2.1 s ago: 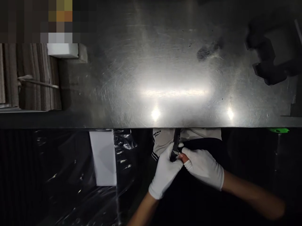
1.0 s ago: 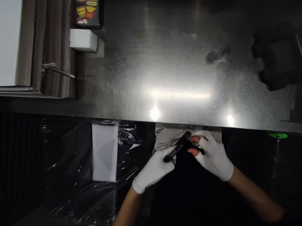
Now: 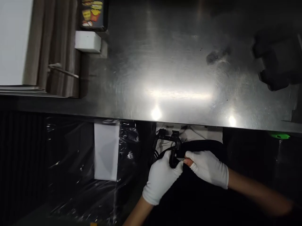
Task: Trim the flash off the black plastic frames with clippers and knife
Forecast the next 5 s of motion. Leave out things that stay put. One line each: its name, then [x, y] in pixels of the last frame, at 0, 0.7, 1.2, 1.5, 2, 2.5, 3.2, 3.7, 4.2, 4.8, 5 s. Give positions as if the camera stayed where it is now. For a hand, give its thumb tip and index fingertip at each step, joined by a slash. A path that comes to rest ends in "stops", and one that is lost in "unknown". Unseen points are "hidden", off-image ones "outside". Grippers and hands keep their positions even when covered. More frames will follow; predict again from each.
black plastic frame: [167, 148] [164, 153] [162, 153] [163, 153] [166, 145] [161, 99] [175, 97] [142, 118] [136, 134] [137, 140] [143, 135]
slim trimming knife: [186, 161] [185, 160] [184, 160] [184, 160] [198, 148] [201, 103] [190, 101] [210, 84] stops
left hand: [179, 161]/[174, 158] [179, 161]/[170, 161] [181, 160]/[169, 165] [182, 159]/[170, 164] [174, 160]/[162, 173] [155, 85]/[160, 113] [171, 91]/[176, 119] [107, 115]/[121, 145] [104, 133]/[117, 159] [120, 142]/[137, 169] [135, 145]/[151, 161]
right hand: [185, 160]/[191, 164] [183, 162]/[188, 162] [182, 160]/[188, 164] [181, 162]/[188, 163] [198, 152]/[200, 158] [198, 107]/[198, 106] [194, 105]/[194, 101] [182, 100]/[177, 85] [175, 114]/[155, 118] [176, 120]/[170, 123] [178, 117]/[171, 114]

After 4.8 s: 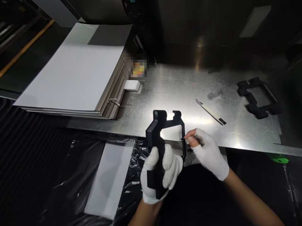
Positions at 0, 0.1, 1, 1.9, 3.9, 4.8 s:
black plastic frame: [165, 148] [167, 146] [154, 180] [164, 181] [156, 193] [120, 161]
white sponge block: [132, 85] [132, 85] [142, 106] [171, 162] [155, 176] [175, 130]
left hand: [157, 147]/[164, 170] [163, 152]/[171, 168] [166, 212]/[163, 187] [160, 208]/[167, 184] [158, 204]/[162, 190] [130, 162]/[126, 164]
right hand: [189, 136]/[184, 138] [191, 134]/[185, 132] [146, 112]/[139, 105] [177, 173]/[166, 161] [159, 182]/[154, 177] [178, 137]/[176, 126]

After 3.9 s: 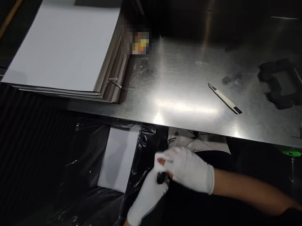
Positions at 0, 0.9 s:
black plastic frame: [162, 176] [125, 144]
white sponge block: [162, 161] [160, 118]
left hand: [164, 185]/[167, 173] [134, 146]/[131, 147]
right hand: [166, 167]/[161, 162] [186, 125]/[184, 113]

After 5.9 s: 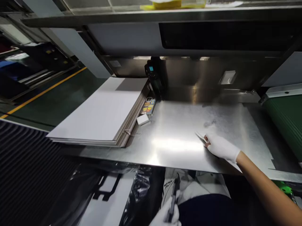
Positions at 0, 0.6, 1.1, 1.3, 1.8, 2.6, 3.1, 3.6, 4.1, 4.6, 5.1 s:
black plastic frame: hidden [188, 201] [188, 198] [187, 197] [180, 202] [177, 206] [176, 207] [169, 171] [191, 140] [192, 138] [185, 141]
slim trimming knife: [206, 141] [195, 214] [193, 214] [192, 209] [199, 214] [198, 221] [198, 217] [225, 166] [195, 157] [197, 141] [206, 139]
right hand: [210, 145]/[209, 144] [194, 217]/[198, 222] [192, 214]/[195, 221] [193, 211]/[195, 217] [199, 210]/[204, 224] [198, 222]/outside [197, 220]/[201, 225] [225, 165]/[227, 176] [195, 158]/[195, 154] [204, 147]/[197, 139] [206, 140]/[207, 140]

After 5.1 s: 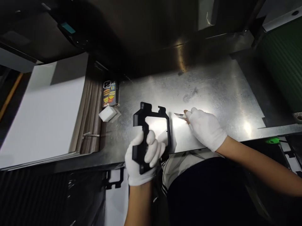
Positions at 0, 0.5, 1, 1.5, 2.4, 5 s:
black plastic frame: [151, 135] [151, 156] [150, 168] [148, 168] [165, 156] hidden
slim trimming knife: [187, 117] [193, 125] stops
left hand: [143, 135]/[147, 148] [131, 160]/[136, 179] [109, 221]/[143, 191] [107, 206]/[130, 194] [185, 173]/[181, 161] [72, 157]/[65, 146]
right hand: [188, 118]/[189, 118] [177, 136]/[160, 144] [174, 142]/[169, 145] [175, 140]/[161, 144] [158, 170]/[156, 163] unknown

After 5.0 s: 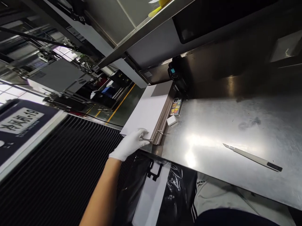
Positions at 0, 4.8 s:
left hand: [149, 141]/[147, 133] [264, 126]/[247, 126]

